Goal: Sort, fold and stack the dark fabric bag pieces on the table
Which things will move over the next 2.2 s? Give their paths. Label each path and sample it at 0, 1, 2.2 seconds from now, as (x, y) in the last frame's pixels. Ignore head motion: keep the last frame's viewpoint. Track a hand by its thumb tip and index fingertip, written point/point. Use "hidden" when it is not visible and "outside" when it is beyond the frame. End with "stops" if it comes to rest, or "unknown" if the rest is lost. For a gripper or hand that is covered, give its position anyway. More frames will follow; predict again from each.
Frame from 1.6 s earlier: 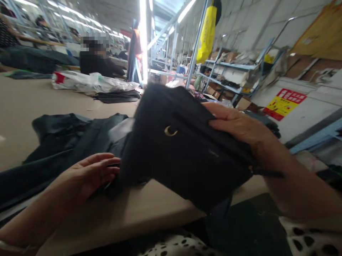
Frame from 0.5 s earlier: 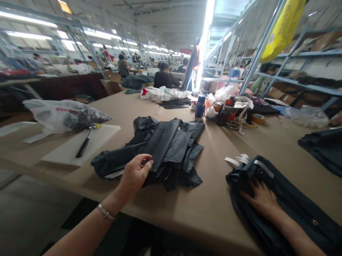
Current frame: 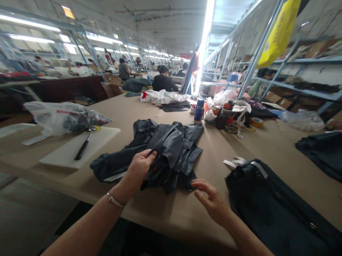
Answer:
dark fabric bag piece with zipper: (167, 148) (175, 161) (197, 199)
left hand: (157, 154)/(157, 158) (147, 169)/(156, 174) (190, 201)/(193, 202)
right hand: (197, 192)/(192, 186) (193, 160)/(192, 161) (197, 180)/(192, 171)

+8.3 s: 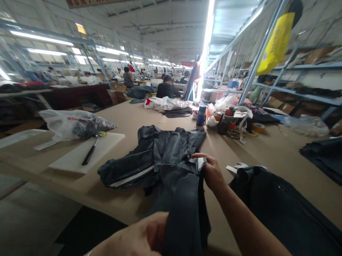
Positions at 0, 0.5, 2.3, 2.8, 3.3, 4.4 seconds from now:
dark fabric bag piece with zipper: (182, 199) (191, 223) (217, 179) (238, 194) (263, 212) (282, 204)
dark fabric bag piece with zipper: (127, 169) (127, 169) (127, 169) (119, 172) (116, 168) (165, 149)
left hand: outside/(196, 235) (158, 185)/(161, 182) (150, 171)/(150, 170) (135, 184)/(138, 177) (125, 174)/(128, 178) (159, 204)/(164, 202)

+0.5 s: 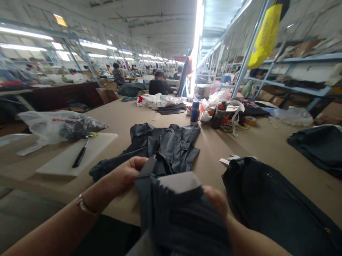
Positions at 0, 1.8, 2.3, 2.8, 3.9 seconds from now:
dark fabric bag piece with zipper: (179, 213) (209, 171) (228, 184) (250, 198) (268, 189)
dark fabric bag piece with zipper: (110, 167) (110, 167) (109, 171) (104, 167) (153, 145)
left hand: (149, 181)/(152, 177) (143, 168)/(144, 168) (129, 183)/(132, 175) (118, 174)/(121, 177) (154, 200)/(160, 198)

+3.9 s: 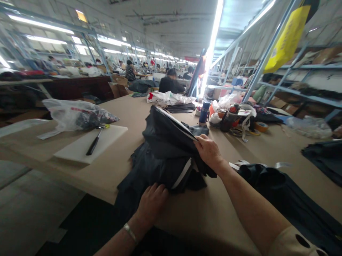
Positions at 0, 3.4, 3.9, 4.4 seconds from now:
dark fabric bag piece with zipper: (174, 141) (48, 206) (104, 204) (275, 198)
dark fabric bag piece with zipper: (152, 178) hidden hidden (160, 178)
left hand: (162, 196)/(167, 195) (103, 178)/(100, 181) unknown
right hand: (194, 142)/(192, 140) (125, 194)/(133, 190) (161, 169)/(166, 168) (303, 171)/(304, 162)

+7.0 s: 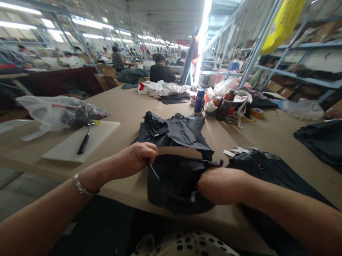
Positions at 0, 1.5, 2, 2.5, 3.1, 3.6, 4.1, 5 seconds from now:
dark fabric bag piece with zipper: (179, 178) (215, 166) (293, 181) (279, 191) (284, 191) (299, 193) stops
dark fabric bag piece with zipper: (188, 132) (188, 132) (188, 132) (188, 132) (194, 134) (196, 135) (200, 137) (212, 155)
left hand: (149, 160)/(148, 169) (169, 164)/(167, 166) (171, 170)/(169, 170) (173, 165)/(172, 167) (185, 139)/(186, 142) (183, 138)/(187, 135) (176, 154)/(178, 153) (200, 148)/(200, 150)

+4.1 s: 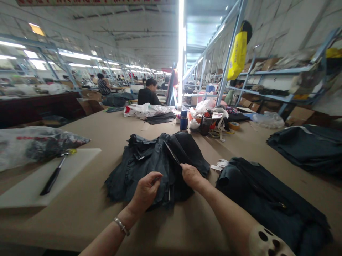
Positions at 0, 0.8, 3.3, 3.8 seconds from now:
dark fabric bag piece with zipper: (184, 156) (191, 177) (216, 194) (256, 211)
left hand: (160, 178)/(163, 176) (180, 170)/(182, 171) (151, 171)/(151, 167) (162, 196)/(162, 180)
right hand: (184, 170)/(180, 165) (189, 197)/(198, 170) (223, 161)/(220, 163) (241, 173)/(238, 168)

